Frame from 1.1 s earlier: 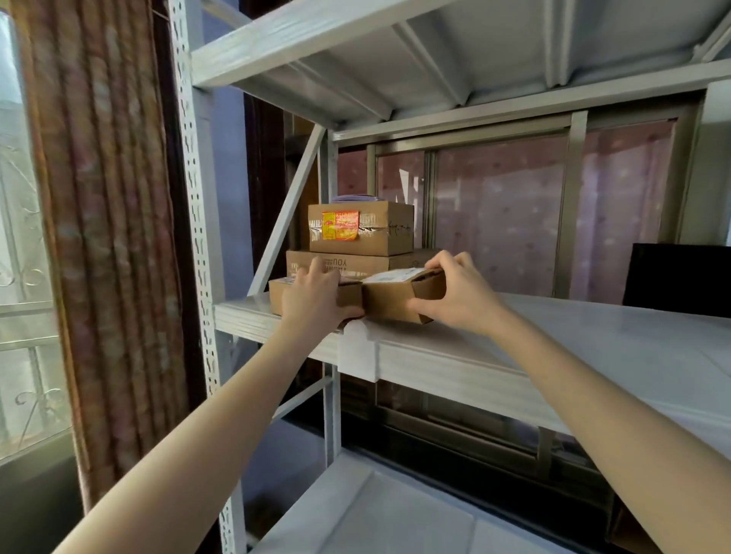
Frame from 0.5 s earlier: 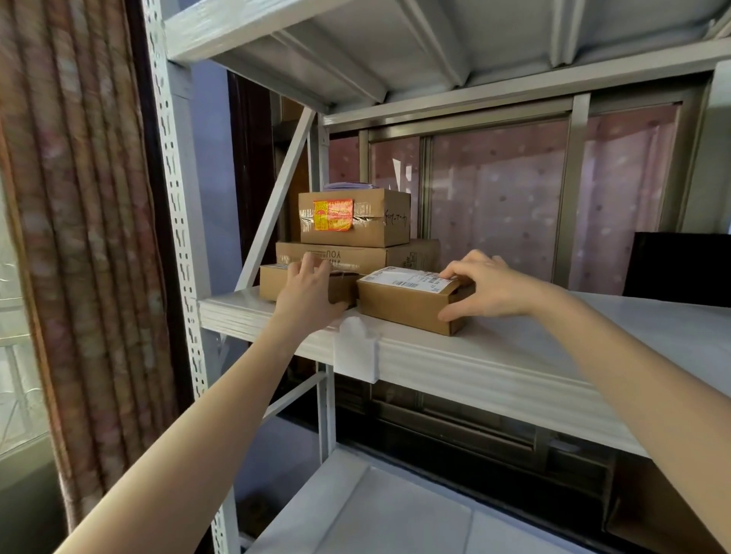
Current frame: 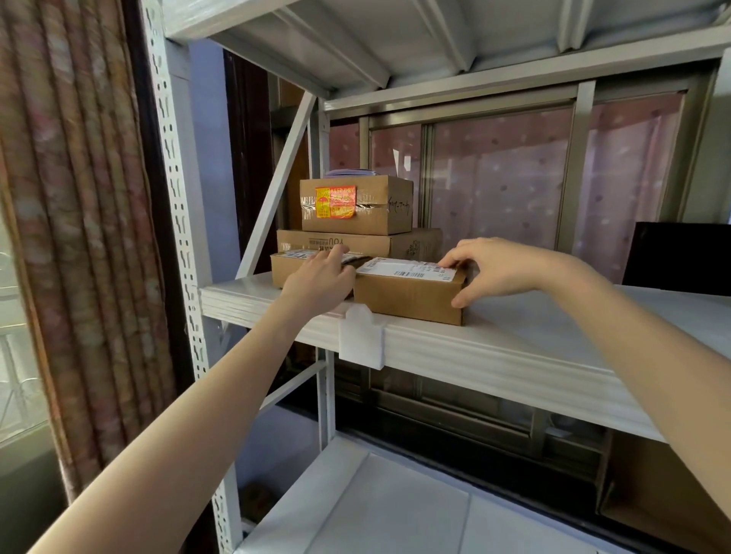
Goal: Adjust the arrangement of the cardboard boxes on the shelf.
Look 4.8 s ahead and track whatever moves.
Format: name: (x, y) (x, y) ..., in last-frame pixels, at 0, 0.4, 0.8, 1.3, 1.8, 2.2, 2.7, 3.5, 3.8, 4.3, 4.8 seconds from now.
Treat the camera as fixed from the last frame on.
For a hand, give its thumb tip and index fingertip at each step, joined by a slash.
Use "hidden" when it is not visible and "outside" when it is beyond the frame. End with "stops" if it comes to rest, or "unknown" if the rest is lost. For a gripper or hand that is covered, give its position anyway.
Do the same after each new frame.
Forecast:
small flat cardboard box with white top label: (411, 289) (391, 283) (365, 278) stops
larger cardboard box with white side label: hidden hidden hidden outside outside outside outside (567, 255) (514, 259) (459, 247) (443, 247)
left hand: (346, 265)/(347, 248) (346, 264)/(355, 254) (358, 249)/(354, 238) (649, 241)/(620, 221) outside outside outside (527, 248)/(490, 205) (506, 249)/(468, 200) (468, 246)/(461, 200) (462, 249)/(446, 203)
right hand: (444, 300)/(434, 264) (417, 292)/(412, 250) (416, 279)/(420, 227) outside outside outside outside (604, 255)/(623, 189) (543, 233)/(570, 189) (473, 227)/(471, 228) (458, 231)/(453, 250)

